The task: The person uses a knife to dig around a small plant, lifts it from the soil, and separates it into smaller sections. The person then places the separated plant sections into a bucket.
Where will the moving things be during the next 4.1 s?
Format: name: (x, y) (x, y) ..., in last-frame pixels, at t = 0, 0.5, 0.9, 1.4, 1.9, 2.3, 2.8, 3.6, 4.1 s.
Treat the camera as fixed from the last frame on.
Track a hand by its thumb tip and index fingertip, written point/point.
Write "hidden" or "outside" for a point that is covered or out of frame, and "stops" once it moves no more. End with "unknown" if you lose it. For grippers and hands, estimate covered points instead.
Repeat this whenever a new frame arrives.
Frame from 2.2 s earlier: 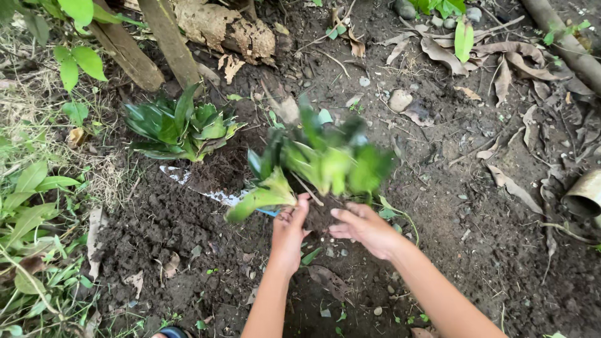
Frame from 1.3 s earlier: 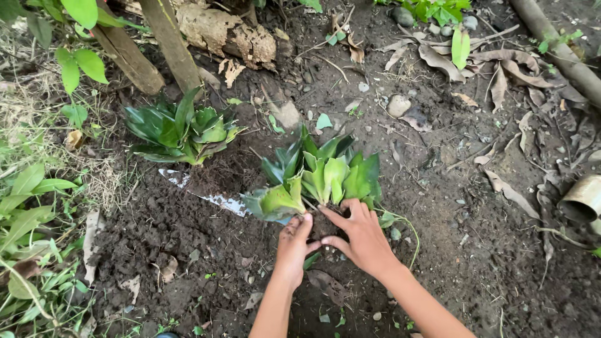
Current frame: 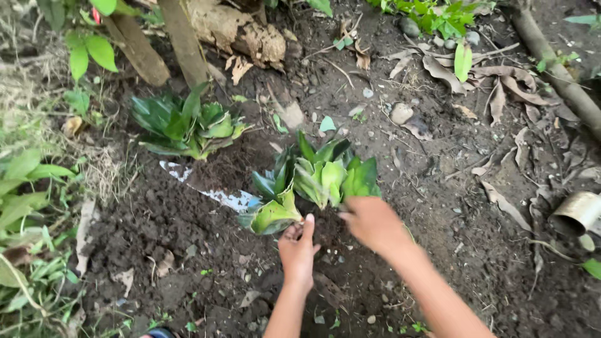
thin wooden stick: (319, 186) (447, 264) (410, 233) (403, 232) (389, 242) (402, 230) (377, 225) (395, 235) (426, 238)
left hand: (310, 220)/(309, 224) (315, 220)/(316, 223) (316, 220)/(316, 223) (313, 222)/(312, 225) (313, 228)/(313, 227) (311, 227)/(313, 226) (311, 227)/(313, 227) (310, 249)/(286, 241) (329, 240)/(325, 214)
right hand: (341, 215)/(348, 210) (373, 235)/(365, 239) (353, 219)/(346, 230) (350, 216)/(350, 220) (350, 225)/(351, 229) (351, 220)/(352, 219) (333, 223)/(336, 226) (361, 223)/(352, 233) (369, 220)/(357, 229)

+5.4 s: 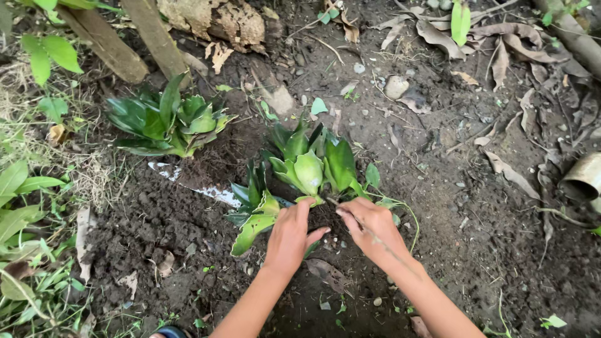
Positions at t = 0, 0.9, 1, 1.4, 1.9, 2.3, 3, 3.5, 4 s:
snake plant clump with yellow-green leaves: (302, 177) (300, 177) (301, 177) (300, 175) (310, 177) (314, 146) (343, 178) stops
thin wooden stick: (376, 238) (374, 237) (375, 233) (431, 246) (445, 243) (428, 247) (497, 258) (398, 227) (405, 237)
left hand: (325, 231)/(311, 200) (324, 230)/(310, 199) (324, 230)/(310, 199) (324, 227)/(293, 199) (306, 207)/(295, 212) (309, 165)/(287, 160) (318, 244)/(311, 231) (313, 230)/(294, 211) (326, 237)/(315, 204)
right hand: (345, 212)/(342, 205) (343, 209)/(342, 202) (344, 210)/(342, 204) (385, 212)/(381, 205) (406, 203)/(402, 197) (387, 217)/(386, 212) (430, 212)/(426, 208) (350, 219)/(345, 216) (359, 218)/(355, 210)

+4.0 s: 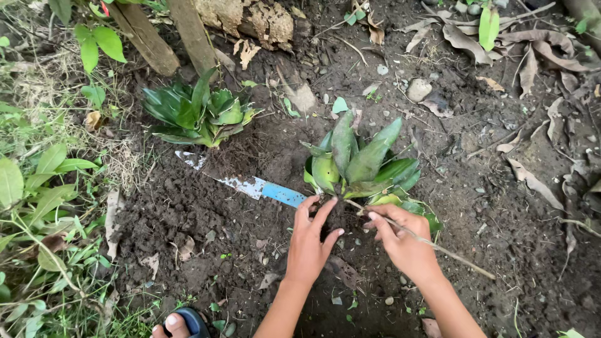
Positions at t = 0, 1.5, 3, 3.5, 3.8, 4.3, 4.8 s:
thin wooden stick: (420, 238) (397, 252) (402, 255) (404, 254) (382, 258) (378, 286) (403, 278)
left hand: (340, 233)/(332, 200) (335, 239)/(320, 211) (339, 231)/(322, 196) (337, 227)/(326, 205) (329, 229)/(330, 209) (298, 215)/(294, 206) (347, 196)/(303, 169)
right hand: (374, 217)/(370, 209) (357, 227)/(354, 215) (360, 229)/(360, 219) (361, 229)/(361, 219) (357, 237)/(355, 228) (337, 264)/(334, 256) (365, 247)/(362, 237)

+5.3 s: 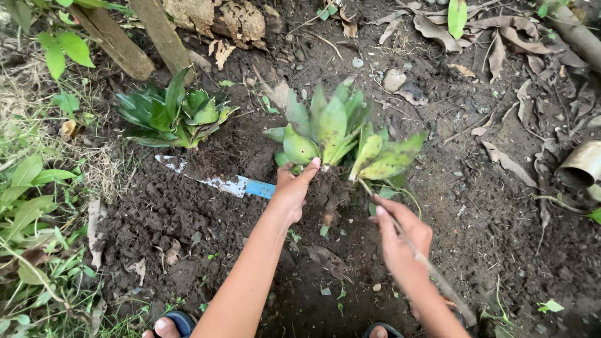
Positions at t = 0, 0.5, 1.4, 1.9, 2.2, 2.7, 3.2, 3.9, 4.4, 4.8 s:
snake plant clump with yellow-green leaves: (338, 146) (333, 145) (342, 156) (330, 170) (330, 170) (339, 169) (359, 205) (342, 162) (337, 162) (347, 158)
thin wooden stick: (415, 252) (400, 256) (392, 262) (351, 289) (350, 293) (361, 280) stops
left hand: (317, 163)/(293, 163) (310, 162)/(295, 169) (333, 197)/(287, 158) (308, 214)/(272, 183) (292, 219)/(274, 185) (313, 192)/(296, 182) (306, 198)/(318, 194) (324, 200)/(330, 200) (316, 195)/(330, 199) (317, 187)/(327, 195)
right hand: (381, 210)/(377, 198) (346, 237)/(336, 230) (369, 229)/(369, 218) (331, 241)/(330, 230) (333, 240)/(331, 230) (339, 213)/(336, 205) (349, 217)/(352, 202) (351, 210)/(365, 185) (359, 206)/(358, 192) (341, 222)/(357, 187)

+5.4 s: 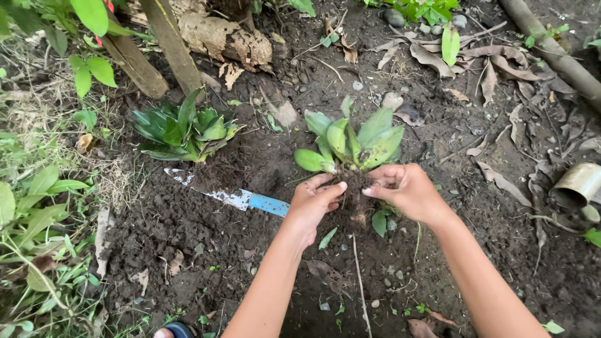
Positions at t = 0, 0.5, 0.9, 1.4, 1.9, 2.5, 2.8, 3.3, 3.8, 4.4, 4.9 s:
snake plant clump with yellow-green leaves: (353, 152) (351, 157) (340, 179) (344, 166) (307, 158) (271, 115) (309, 86) (271, 94) (270, 111) (277, 119) (309, 139)
thin wooden stick: (362, 286) (362, 286) (362, 286) (362, 286) (362, 286) (362, 286) (362, 286) (362, 286) (413, 234) (442, 233) (442, 233)
leafy weed vine: (387, 216) (387, 216) (387, 216) (387, 216) (387, 216) (388, 187) (277, 205) (99, 233) stops
left hand: (343, 186)/(337, 177) (345, 182)/(337, 188) (319, 205)/(323, 206) (323, 204)/(341, 206) (312, 201)/(310, 189) (278, 169)/(282, 154) (293, 155)/(302, 139) (267, 155)/(274, 139) (269, 167)/(272, 151) (277, 174)/(279, 161) (307, 188)/(304, 173)
right hand: (367, 193)/(367, 180) (358, 201)/(354, 190) (354, 230)/(352, 238) (342, 234)/(361, 204) (357, 225)/(362, 206) (416, 214)/(414, 212) (277, 220)/(282, 216) (346, 290)/(370, 283) (415, 236)/(420, 234) (297, 255)/(295, 229) (335, 246)/(331, 229)

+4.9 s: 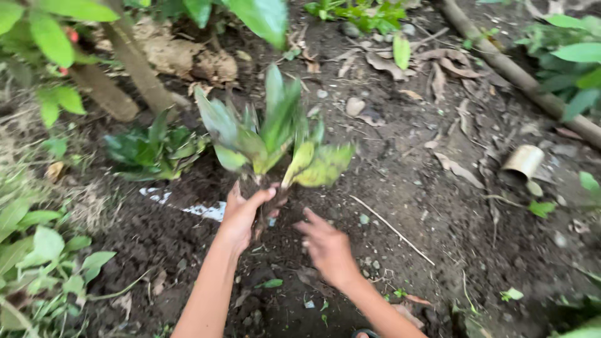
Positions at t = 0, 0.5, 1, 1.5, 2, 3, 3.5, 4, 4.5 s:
snake plant clump with yellow-green leaves: (270, 146) (313, 190) (322, 171) (322, 171) (322, 171) (322, 171) (322, 171) (331, 183) (313, 108)
green plastic bucket: hidden hidden hidden outside outside outside (474, 121) (446, 133) (463, 136)
left hand: (272, 193)/(269, 178) (306, 226)/(289, 207) (435, 230)/(447, 223) (527, 254)/(529, 245) (482, 213)/(491, 206) (346, 187)/(338, 174) (337, 211)/(284, 195) (340, 216)/(296, 193) (330, 144)/(298, 134)
right hand: (307, 246)/(301, 230) (421, 246)/(422, 237) (518, 277)/(520, 273) outside outside outside (555, 135)/(544, 153) (501, 140)/(493, 165) (446, 210)/(437, 225)

